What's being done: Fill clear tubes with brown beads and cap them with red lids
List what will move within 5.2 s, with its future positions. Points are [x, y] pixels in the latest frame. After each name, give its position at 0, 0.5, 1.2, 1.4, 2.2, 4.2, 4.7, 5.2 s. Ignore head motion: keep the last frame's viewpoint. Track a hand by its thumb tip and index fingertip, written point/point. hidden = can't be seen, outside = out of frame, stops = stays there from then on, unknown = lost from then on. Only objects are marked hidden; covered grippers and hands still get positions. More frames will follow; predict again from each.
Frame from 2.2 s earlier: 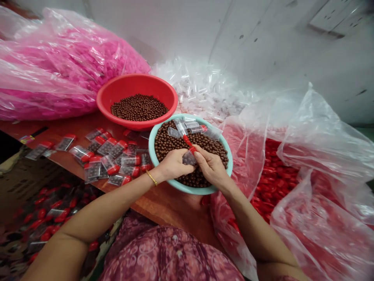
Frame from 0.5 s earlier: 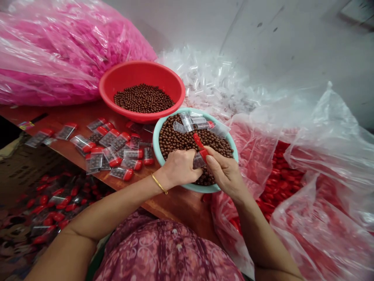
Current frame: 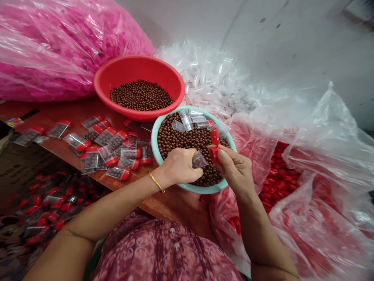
clear plastic tube: [199, 160] [200, 163] [198, 167] [196, 161] [193, 155] hidden hidden hidden
red flip lid: [215, 150] [207, 153] [203, 156] [200, 152] [198, 142] hidden hidden hidden
clear plastic tube: [178, 126] [178, 126] [178, 126] [178, 126] [178, 126] [178, 126] [179, 125] [182, 144]
left hand: [198, 167]/[196, 166] [197, 168]/[196, 164] [197, 170]/[195, 167] [199, 167]/[195, 163] [194, 141]/[201, 147] [170, 139]/[167, 130] [185, 133]/[177, 122] [186, 137]/[192, 145]
right hand: [216, 151]/[205, 152] [208, 155]/[198, 159] [202, 167]/[195, 157] [203, 161]/[195, 148] [185, 163]/[198, 137] [237, 195]/[235, 198] [240, 194]/[240, 200] [238, 194]/[237, 197]

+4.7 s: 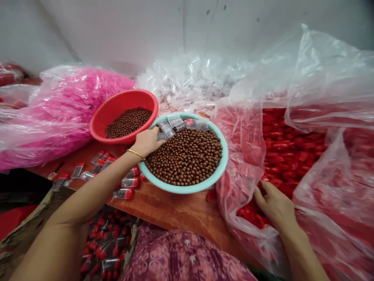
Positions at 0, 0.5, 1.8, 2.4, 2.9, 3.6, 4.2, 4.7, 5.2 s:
clear plastic tube: [162, 137] [167, 152] [175, 148] [177, 152] [177, 156] [176, 158] [175, 159] [175, 163] [172, 157]
red flip lid: hidden hidden [270, 172] [177, 143] [172, 146] [173, 151] [173, 154] [168, 157] [175, 152]
left hand: [166, 142]/[158, 135] [165, 145]/[176, 150] [185, 155]/[183, 148] [178, 161]/[181, 155] [180, 161]/[178, 154] [180, 163]/[176, 161] [178, 165]/[172, 167] [177, 166]/[173, 167] [176, 165]/[173, 164]
right hand: [252, 184]/[256, 191] [250, 185]/[253, 189] [269, 167]/[262, 166] [183, 146]/[182, 142] [183, 152]/[171, 143] [183, 158]/[172, 148] [183, 161]/[170, 151] [179, 166]/[165, 157] [191, 140]/[180, 140]

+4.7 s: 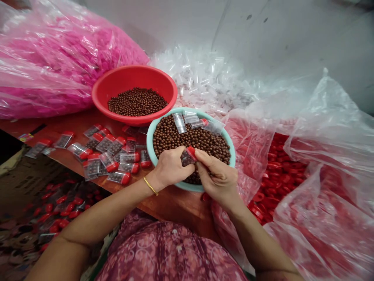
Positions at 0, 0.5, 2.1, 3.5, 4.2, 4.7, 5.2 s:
clear plastic tube: [179, 123] [179, 123] [179, 123] hidden [197, 137] [192, 144] [190, 147]
right hand: [199, 164]/[191, 151] [222, 141]/[207, 138] [249, 189]/[251, 192] [219, 113]/[213, 118] [259, 201]/[257, 201] [254, 201]/[247, 196] [245, 196]/[249, 197]

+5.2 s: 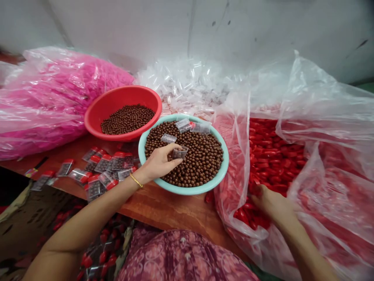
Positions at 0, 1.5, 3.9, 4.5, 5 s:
clear plastic tube: [180, 152] [184, 159] hidden hidden hidden
red flip lid: [255, 187] [190, 152] hidden hidden hidden
plastic bag of red lids: [283, 162] [283, 162] [311, 166] [341, 121] [303, 154]
left hand: [182, 159]/[184, 151] [186, 168]/[188, 163] [247, 192]/[229, 184] [292, 165]/[296, 171] [253, 183]/[253, 184]
right hand: [250, 191]/[256, 191] [189, 158]/[185, 148] outside unknown

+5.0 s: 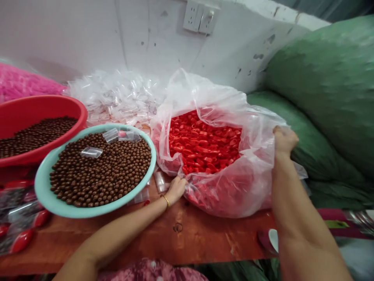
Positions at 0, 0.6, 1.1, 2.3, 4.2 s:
clear plastic tube: [92, 152] [92, 152] [92, 152] [92, 152] [83, 178]
handful of red lids: hidden hidden [200, 147] [126, 146] [120, 149]
left hand: [187, 181]/[187, 182] [203, 178]/[201, 169] [200, 140]/[192, 137] [125, 142]/[128, 141] [71, 177]/[91, 173]

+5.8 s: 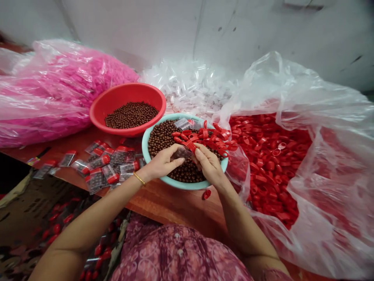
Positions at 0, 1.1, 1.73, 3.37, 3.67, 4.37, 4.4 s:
clear plastic tube: [183, 153] [175, 152] [178, 156] [186, 159] [187, 157] [182, 161] [182, 162]
red flip lid: [191, 146] [180, 144] [180, 149] [189, 151] [189, 149] [186, 156] [186, 157]
left hand: [185, 160]/[187, 154] [185, 152]/[179, 157] [184, 155]/[183, 154] unknown
right hand: [196, 150]/[185, 147] [189, 153]/[180, 140] [191, 159]/[180, 151] [194, 157]/[185, 148] [195, 156]/[186, 146] [190, 150]/[181, 143] [189, 151]/[179, 144]

